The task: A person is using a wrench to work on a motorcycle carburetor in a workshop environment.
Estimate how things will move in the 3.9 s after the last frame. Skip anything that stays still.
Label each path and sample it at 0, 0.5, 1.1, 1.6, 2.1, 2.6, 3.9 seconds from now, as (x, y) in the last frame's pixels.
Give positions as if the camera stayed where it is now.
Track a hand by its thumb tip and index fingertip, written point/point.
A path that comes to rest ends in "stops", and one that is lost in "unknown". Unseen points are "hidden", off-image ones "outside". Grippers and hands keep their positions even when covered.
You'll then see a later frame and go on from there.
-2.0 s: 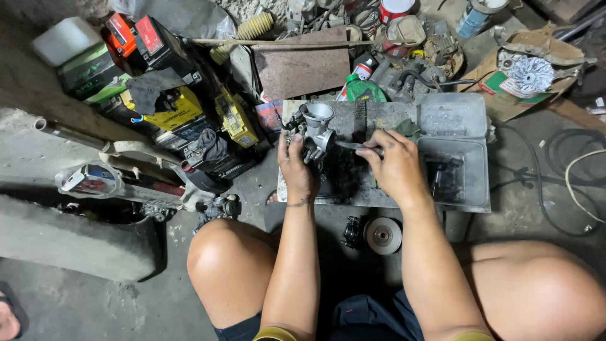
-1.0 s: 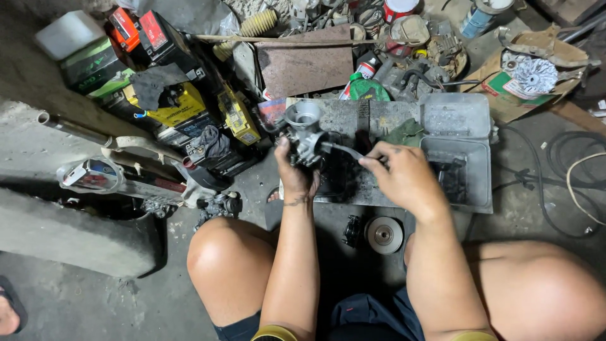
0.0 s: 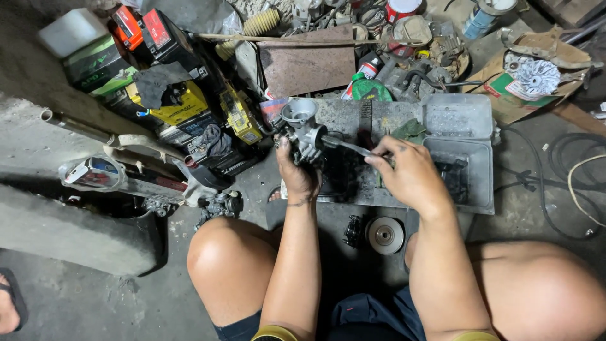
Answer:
silver metal carburetor: (302, 132) (302, 131) (321, 138) (324, 137) (307, 126) (298, 128) (301, 128)
gray toothbrush: (354, 148) (351, 152) (365, 151) (357, 153) (360, 159) (346, 161) (350, 156)
left hand: (282, 133)/(290, 124) (277, 133)/(291, 130) (305, 148)/(291, 119) (308, 149)/(304, 118) (284, 141)/(277, 128) (276, 140)/(276, 116) (282, 141)/(277, 123)
right hand: (374, 161)/(375, 157) (365, 164)/(368, 159) (367, 159)/(374, 153) (368, 160)/(368, 164) (385, 169)/(387, 168) (365, 169)/(365, 167) (369, 167)/(371, 165)

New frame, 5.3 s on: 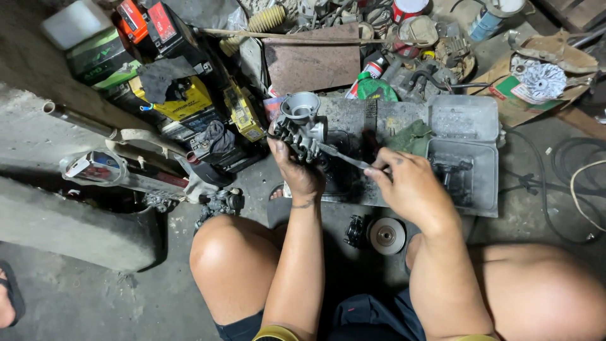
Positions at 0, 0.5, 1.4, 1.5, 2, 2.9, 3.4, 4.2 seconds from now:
silver metal carburetor: (301, 127) (302, 128) (299, 126) (293, 129) (289, 130) (293, 130) (288, 131) (297, 128)
gray toothbrush: (352, 161) (354, 161) (367, 155) (369, 152) (353, 156) (353, 156) (359, 138) (362, 133)
left hand: (280, 141)/(275, 118) (286, 140)/(278, 118) (276, 140)/(277, 121) (264, 142)/(278, 122) (256, 136)/(280, 118) (259, 135)/(285, 118) (254, 134)/(278, 118) (270, 129)/(281, 120)
right hand: (374, 172)/(378, 171) (371, 170)/(374, 168) (384, 165)/(388, 167) (387, 165)/(390, 166) (361, 162)/(361, 149) (365, 162)/(363, 150) (370, 139)/(373, 143) (372, 136)/(380, 140)

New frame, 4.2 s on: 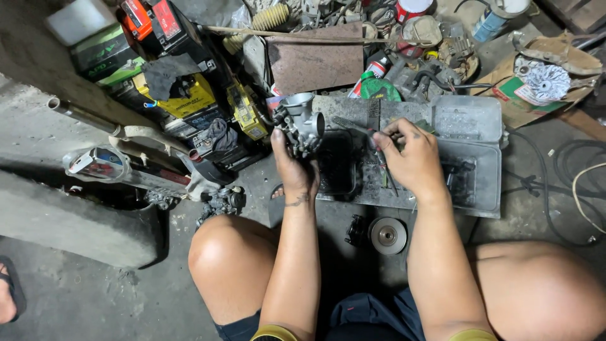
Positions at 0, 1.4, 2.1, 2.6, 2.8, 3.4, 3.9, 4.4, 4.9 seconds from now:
silver metal carburetor: (300, 125) (322, 128) (313, 130) (312, 127) (312, 126) (314, 120) (311, 120) (311, 123) (306, 126)
gray toothbrush: (365, 132) (345, 149) (352, 158) (354, 154) (352, 159) (354, 156) (357, 156) (362, 151) (363, 153)
left hand: (273, 126)/(284, 117) (296, 147)/(289, 115) (293, 149)/(290, 116) (293, 143)/(286, 115) (292, 143)/(285, 117) (290, 125)/(289, 119) (289, 125)/(286, 122) (280, 131)/(304, 115) (269, 127)/(298, 112)
right hand: (375, 135)/(384, 139) (368, 154)/(368, 155) (371, 162)/(370, 163) (377, 160)/(376, 158) (376, 161)/(372, 163) (374, 157)/(372, 154) (379, 158)/(378, 155) stops

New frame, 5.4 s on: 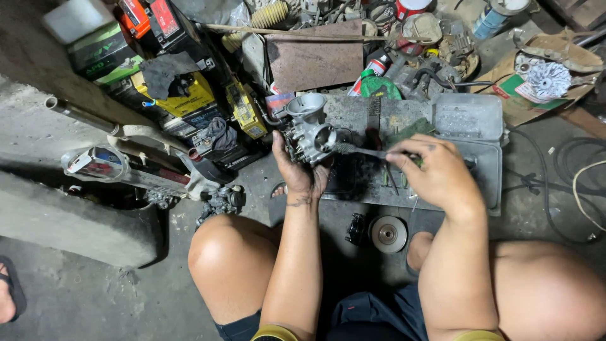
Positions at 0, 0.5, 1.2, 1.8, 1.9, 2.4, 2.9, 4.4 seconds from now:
silver metal carburetor: (307, 130) (313, 132) (303, 133) (309, 139) (311, 139) (309, 141) (311, 143) (337, 152)
gray toothbrush: (371, 152) (370, 152) (368, 157) (365, 162) (363, 166) (369, 165) (364, 168) (376, 148)
left hand: (270, 127)/(301, 116) (275, 128)/(301, 132) (271, 135)/(297, 116) (282, 131)/(312, 120) (286, 128)/(318, 120) (282, 129)/(317, 117) (288, 129)/(319, 123) (316, 134)/(343, 132)
right hand: (395, 152)/(390, 154) (392, 156)/(387, 156) (389, 158)/(383, 156) (389, 160)/(386, 158) (388, 163)/(385, 161) (395, 168)/(387, 168) (387, 167)/(383, 169) (399, 151)/(393, 155)

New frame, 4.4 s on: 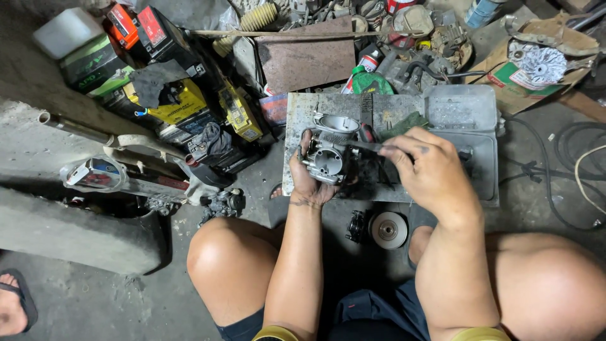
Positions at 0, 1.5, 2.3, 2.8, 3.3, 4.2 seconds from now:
silver metal carburetor: (329, 152) (305, 147) (311, 151) (322, 156) (334, 157) (316, 145)
gray toothbrush: (365, 146) (353, 165) (350, 158) (372, 149) (366, 154) (354, 158)
left hand: (308, 135)/(334, 131) (291, 137)/(326, 134) (298, 140)/(334, 137) (297, 140)/(332, 141) (299, 140)/(333, 144) (301, 140)/(330, 146)
right hand: (388, 147)/(383, 152) (378, 167)/(375, 172) (371, 160)/(367, 167) (393, 150)/(393, 147) (386, 151)/(388, 153) (373, 159)/(373, 159)

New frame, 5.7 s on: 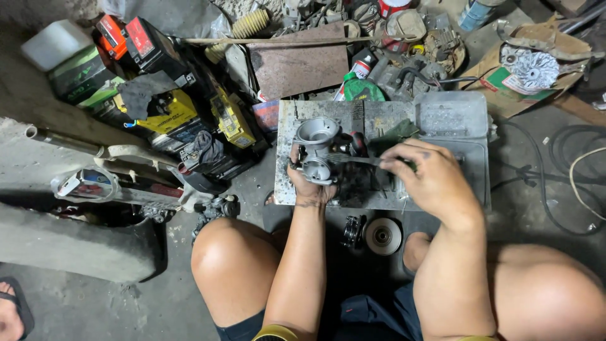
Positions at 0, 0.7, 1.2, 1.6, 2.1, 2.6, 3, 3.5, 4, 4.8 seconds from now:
silver metal carburetor: (318, 151) (313, 144) (330, 152) (342, 155) (338, 154) (317, 139) (302, 138) (301, 136) (302, 132) (307, 132)
gray toothbrush: (365, 160) (367, 161) (386, 142) (379, 148) (368, 137) (350, 145) (349, 158) (350, 157) (357, 151) (357, 162)
left hand: (296, 140)/(319, 128) (294, 133)/(338, 123) (311, 142)/(358, 140) (312, 136)/(352, 139) (318, 131)/(350, 139) (292, 134)/(316, 129) (277, 142)/(298, 128) (284, 142)/(272, 133) (282, 145)/(276, 124) (286, 148)/(280, 119)
right hand: (389, 164)/(384, 164) (391, 164)/(387, 164) (408, 144)/(405, 145) (399, 147)/(394, 146) (382, 139)/(378, 140) (364, 147)/(363, 144) (374, 169)/(366, 165) (370, 174)/(362, 166) (374, 166)/(369, 154) (379, 175)/(371, 168)

